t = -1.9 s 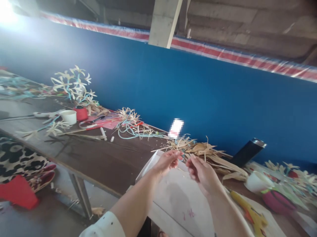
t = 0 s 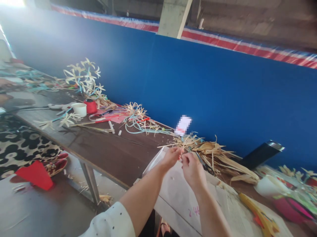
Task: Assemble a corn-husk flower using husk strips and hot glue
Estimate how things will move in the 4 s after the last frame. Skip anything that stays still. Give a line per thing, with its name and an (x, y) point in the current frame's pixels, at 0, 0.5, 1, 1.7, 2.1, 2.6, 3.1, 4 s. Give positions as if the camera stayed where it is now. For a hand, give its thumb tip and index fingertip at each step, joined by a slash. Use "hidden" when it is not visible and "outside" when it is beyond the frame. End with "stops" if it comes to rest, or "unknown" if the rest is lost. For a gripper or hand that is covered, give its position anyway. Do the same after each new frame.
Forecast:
left hand: (183, 147)/(182, 154) (185, 148)/(186, 149) (187, 152)/(188, 154) (185, 150)/(187, 152) (187, 152)/(189, 153) (187, 153)/(190, 152) stops
right hand: (183, 157)/(181, 161) (186, 151)/(185, 155) (188, 154)/(186, 158) (185, 156)/(183, 155) (191, 154)/(188, 153) (188, 156)/(187, 155) (189, 156)/(189, 156) (190, 157)/(190, 154)

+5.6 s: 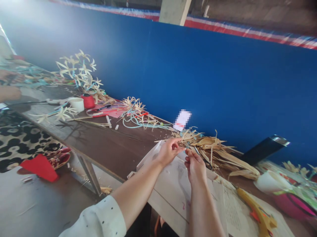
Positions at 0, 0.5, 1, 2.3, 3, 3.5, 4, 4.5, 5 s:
small corn-husk flower piece: (185, 149) (185, 149) (182, 149) (181, 148) (180, 153) (180, 152) (181, 150) (183, 152) (184, 152)
left hand: (185, 148)/(182, 140) (186, 149)/(180, 134) (183, 148)/(180, 136) (183, 149)/(179, 140) (180, 153)/(177, 145) (180, 152)/(178, 146) (181, 150)/(177, 143) (183, 153)/(178, 145) (185, 153)/(180, 145)
right hand: (188, 149)/(187, 150) (188, 150)/(187, 150) (185, 150)/(184, 151) (184, 150)/(184, 149) (183, 154)/(181, 155) (184, 153)/(181, 153) (187, 149)/(182, 148) (184, 150)/(183, 154) (187, 148)/(185, 155)

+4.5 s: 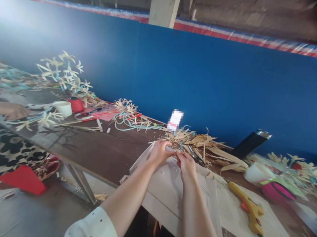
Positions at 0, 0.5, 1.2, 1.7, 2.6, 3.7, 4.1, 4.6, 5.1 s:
small corn-husk flower piece: (176, 151) (177, 151) (182, 150) (179, 148) (178, 151) (175, 151) (184, 153) (183, 149) (185, 148)
left hand: (176, 152)/(171, 145) (177, 152)/(173, 145) (182, 151)/(179, 145) (176, 148)/(171, 142) (178, 152)/(174, 144) (174, 151)/(173, 142) (172, 142)/(168, 136) (172, 144)/(168, 140) (167, 142)/(165, 145)
right hand: (177, 149)/(176, 153) (179, 147)/(178, 154) (185, 147)/(184, 154) (184, 148)/(183, 148) (180, 148)/(178, 153) (177, 152)/(177, 153) (183, 151)/(181, 153) (186, 153)/(186, 148) (189, 151)/(188, 146)

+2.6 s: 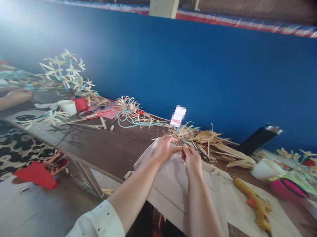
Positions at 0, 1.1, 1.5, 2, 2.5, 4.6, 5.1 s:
small corn-husk flower piece: (182, 147) (179, 148) (188, 149) (187, 145) (189, 144) hidden (199, 131)
left hand: (182, 148)/(177, 140) (178, 147)/(176, 138) (176, 139)/(171, 132) (176, 140)/(171, 137) (170, 139)/(169, 142) (164, 136)/(163, 138) (164, 137)/(163, 138)
right hand: (184, 144)/(181, 150) (181, 148)/(180, 150) (187, 147)/(185, 150) (190, 149)/(191, 144) (193, 147)/(192, 142) unknown

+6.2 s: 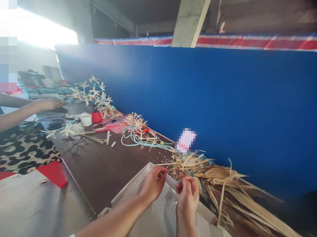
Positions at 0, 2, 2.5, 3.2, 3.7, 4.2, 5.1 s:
small corn-husk flower piece: (183, 178) (191, 179) (187, 177) (188, 180) (197, 183) (182, 179) (191, 180)
right hand: (185, 177)/(185, 179) (189, 179)/(191, 178) (186, 177)/(188, 175) (188, 182)/(191, 181) (191, 186)/(194, 183) (181, 182)/(182, 180) (191, 180)/(185, 183)

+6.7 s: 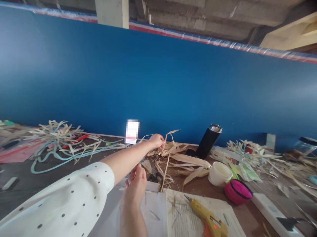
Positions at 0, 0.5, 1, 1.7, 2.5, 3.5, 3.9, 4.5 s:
small corn-husk flower piece: (139, 166) hidden hidden (126, 169) (124, 168) (127, 167) (135, 165) (144, 160)
long dried corn-husk strip: (166, 137) (167, 147) (165, 145) (153, 146) (163, 130) (156, 147) (165, 145) (160, 138)
left hand: (165, 143)/(165, 144) (169, 152)/(169, 152) (168, 142)/(167, 143) (148, 149)/(147, 147) (161, 134)/(161, 135) (150, 148)/(151, 148) (158, 151)/(159, 148) (143, 153)/(144, 149)

